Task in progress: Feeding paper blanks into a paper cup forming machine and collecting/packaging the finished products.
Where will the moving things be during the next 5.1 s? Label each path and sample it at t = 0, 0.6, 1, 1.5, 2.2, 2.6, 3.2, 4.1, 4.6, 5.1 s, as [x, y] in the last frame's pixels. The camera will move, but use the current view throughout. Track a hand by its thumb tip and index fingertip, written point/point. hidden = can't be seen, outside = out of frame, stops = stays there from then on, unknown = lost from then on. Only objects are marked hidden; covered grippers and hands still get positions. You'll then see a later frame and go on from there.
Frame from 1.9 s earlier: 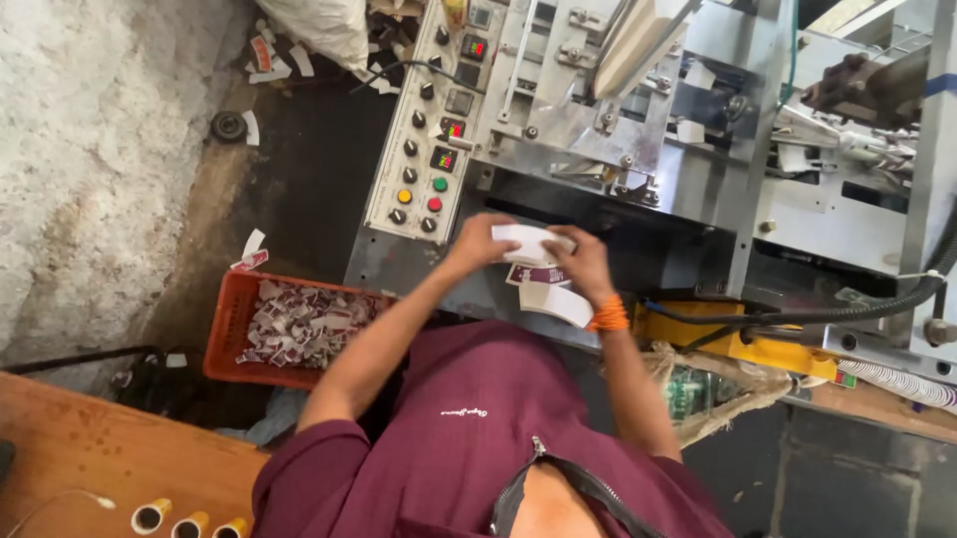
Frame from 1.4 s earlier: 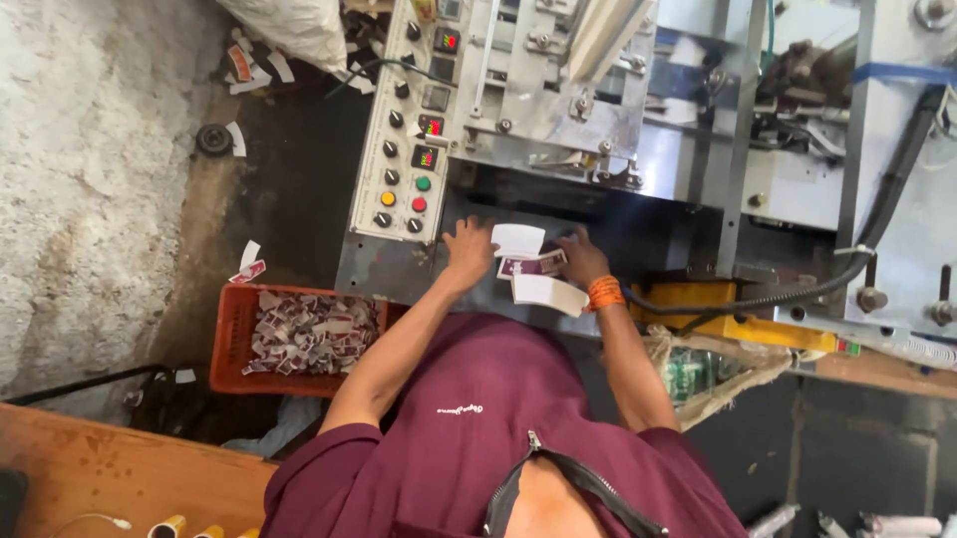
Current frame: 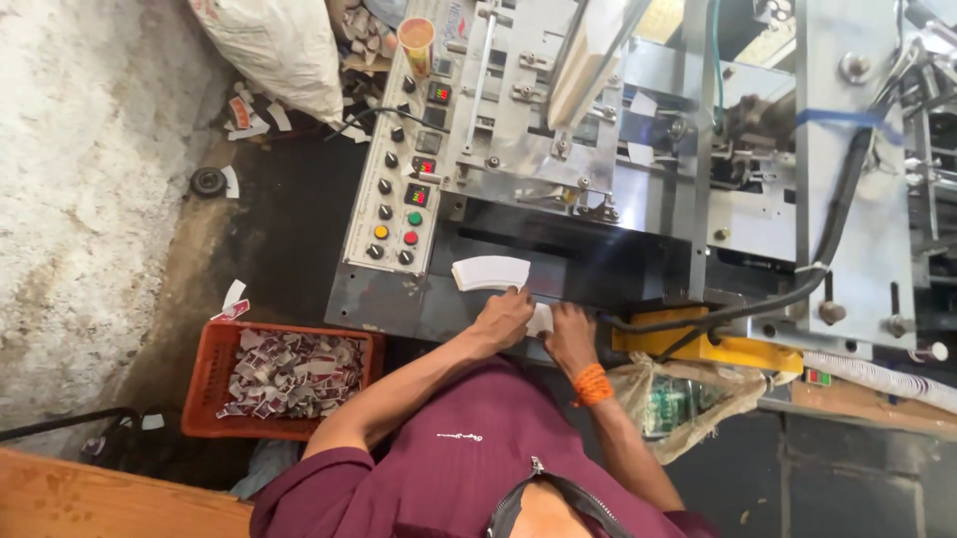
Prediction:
small bunch of white cup blanks: [538, 318] [524, 163] [521, 200] [499, 277] hidden hidden hidden hidden hidden hidden
small bunch of white cup blanks: hidden hidden hidden hidden [531, 324] [534, 197] [527, 162] [516, 272] hidden hidden
small bunch of white cup blanks: hidden hidden hidden hidden hidden hidden hidden hidden [538, 321] [544, 144]
left hand: [520, 323]/[527, 306] [500, 164]/[506, 142] [501, 211]/[502, 196] [485, 280]/[482, 272] [515, 329]/[524, 309] [504, 201]/[512, 177] [499, 168]/[503, 154] [494, 285]/[502, 269] [519, 322]/[526, 308] [510, 152]/[526, 125]
right hand: [547, 334]/[552, 306] [535, 187]/[542, 155] [552, 209]/[544, 199] [508, 270]/[516, 257] [543, 339]/[543, 312] [546, 219]/[548, 179] [544, 178]/[548, 169] [531, 285]/[543, 274] [547, 337]/[549, 309] [553, 169]/[567, 135]

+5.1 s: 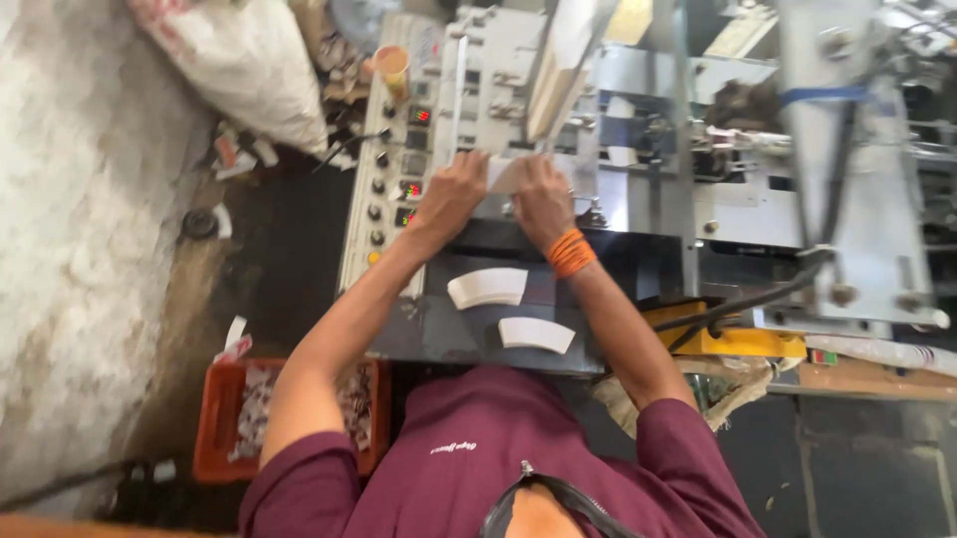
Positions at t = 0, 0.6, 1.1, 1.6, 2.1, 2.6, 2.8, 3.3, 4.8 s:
small bunch of white cup blanks: [502, 173] [502, 233] [485, 290] hidden hidden hidden hidden hidden hidden
small bunch of white cup blanks: hidden hidden hidden [535, 341] [547, 318] [485, 203] [495, 198] [472, 277] hidden
left hand: [471, 186]/[481, 159] [486, 232]/[486, 218] [485, 314]/[478, 272] [528, 331]/[532, 311] [532, 326]/[538, 297] [467, 206]/[474, 178] [473, 204]/[481, 192] [470, 286]/[467, 270] [497, 252]/[508, 217]
right hand: [516, 196]/[523, 161] [537, 241]/[534, 230] [497, 291]/[508, 286] [554, 356]/[549, 326] [563, 326]/[564, 300] [513, 210]/[510, 185] [523, 207]/[520, 192] [482, 276]/[487, 263] [540, 259]/[544, 223]

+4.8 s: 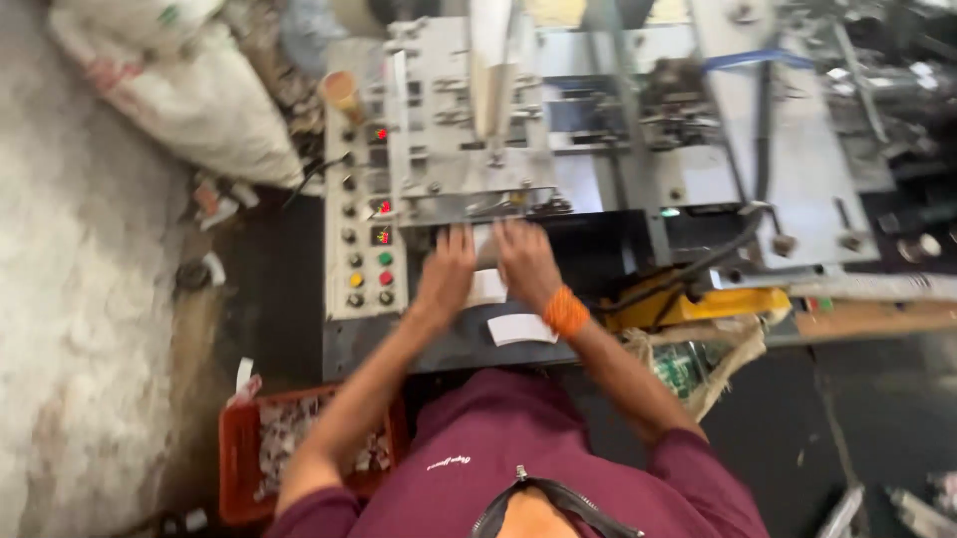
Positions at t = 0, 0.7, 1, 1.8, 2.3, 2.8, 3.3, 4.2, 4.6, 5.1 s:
thick stack of white cup blanks: [484, 288] [484, 288] [484, 288] [484, 288] [484, 288] [484, 288] [484, 288] [462, 303] [458, 303] [438, 365]
small bunch of white cup blanks: [483, 244] [455, 198] [447, 263] hidden hidden hidden hidden hidden hidden hidden
small bunch of white cup blanks: hidden hidden hidden [506, 340] [470, 248] [443, 194] [443, 253] hidden hidden hidden
left hand: [459, 259]/[462, 222] [430, 213]/[433, 204] [439, 275]/[433, 257] [488, 352]/[493, 335] [451, 266]/[451, 241] [423, 204]/[422, 186] [439, 264]/[437, 242] [450, 307]/[441, 306] [438, 308]/[438, 303] [414, 399]/[411, 340]
right hand: [503, 259]/[499, 222] [481, 206]/[477, 202] [464, 270]/[455, 242] [523, 351]/[510, 324] [490, 268]/[479, 231] [464, 207]/[460, 187] [463, 264]/[452, 231] [472, 294]/[502, 279] [471, 292]/[483, 284] [465, 388]/[466, 340]

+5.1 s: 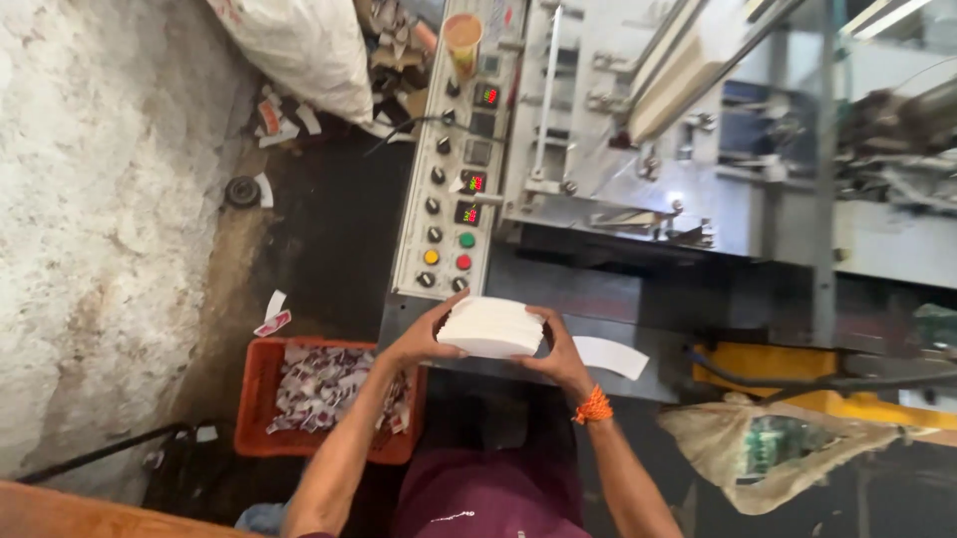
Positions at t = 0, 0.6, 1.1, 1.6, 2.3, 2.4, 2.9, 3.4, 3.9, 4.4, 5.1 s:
thick stack of white cup blanks: [490, 327] [485, 321] [488, 323] [487, 330] [489, 331] [490, 331] [487, 328] [480, 326] [486, 331] [503, 363] [933, 452]
left hand: [459, 357]/[467, 291] [477, 342]/[458, 288] [490, 363]/[460, 291] [478, 358]/[455, 295] [485, 355]/[456, 295] [488, 358]/[456, 296] [486, 356]/[481, 293] [479, 337]/[457, 287] [479, 356]/[453, 295] [488, 388]/[464, 319] [655, 309]/[611, 164]
right hand: [514, 361]/[526, 310] [487, 365]/[537, 311] [489, 361]/[540, 306] [487, 365]/[538, 306] [484, 362]/[532, 304] [487, 362]/[538, 303] [477, 363]/[517, 296] [481, 358]/[531, 299] [486, 360]/[533, 303] [511, 389]/[542, 322] [720, 334]/[892, 167]

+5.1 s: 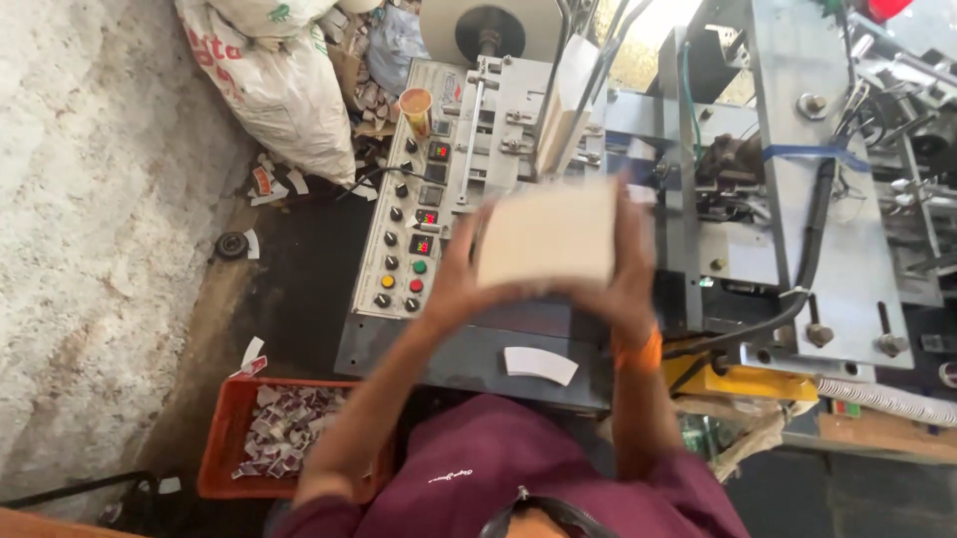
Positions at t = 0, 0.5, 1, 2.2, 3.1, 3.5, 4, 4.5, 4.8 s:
thick stack of white cup blanks: [547, 236] outside [570, 30] hidden hidden hidden hidden hidden hidden
small bunch of white cup blanks: hidden hidden hidden [542, 357] [501, 179] [499, 185] [488, 309] [477, 325] [483, 324]
left hand: [529, 293]/[491, 203] outside/[586, 20] [566, 26]/[540, 70] [519, 368]/[524, 349] [478, 205]/[484, 187] [483, 208]/[484, 199] [479, 324]/[477, 311] [426, 311]/[413, 292] [431, 313]/[420, 298]
right hand: [553, 287]/[619, 179] outside outside/[596, 15] [545, 374]/[539, 350] [521, 219]/[521, 183] [517, 216]/[521, 203] [496, 318]/[504, 308] [492, 338]/[500, 325] [499, 340]/[507, 327]

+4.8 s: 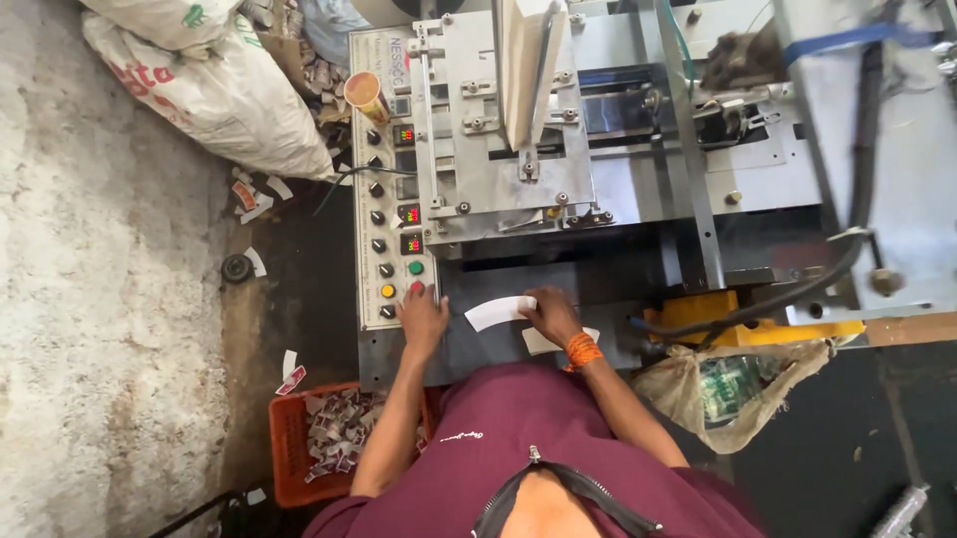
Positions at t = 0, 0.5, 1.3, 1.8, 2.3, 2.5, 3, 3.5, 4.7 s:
small bunch of white cup blanks: [499, 311] [484, 322] stops
hinged blank magazine with steel rods: [526, 82] [526, 82] [364, 76] [330, 85] [349, 76] [393, 60] [503, 92] [515, 97] [515, 97]
maroon printed cup blanks: hidden hidden [535, 131] [502, 142] [477, 299] [466, 267] [491, 248] [523, 304] [460, 362]
left hand: [445, 298]/[430, 285] [544, 111]/[485, 27] [218, 72]/[250, 98] [156, 99]/[204, 117] [178, 80]/[202, 70] [263, 42]/[282, 42] [537, 15]/outside [412, 272]/[400, 250] [471, 344]/[483, 340]
right hand: [521, 310]/[526, 293] [562, 232]/[563, 212] [595, 208]/[585, 195] [525, 150]/[510, 110] [487, 308]/[458, 293] [458, 277]/[443, 262] [475, 249]/[472, 241] [513, 297]/[513, 297] [466, 331]/[466, 320]

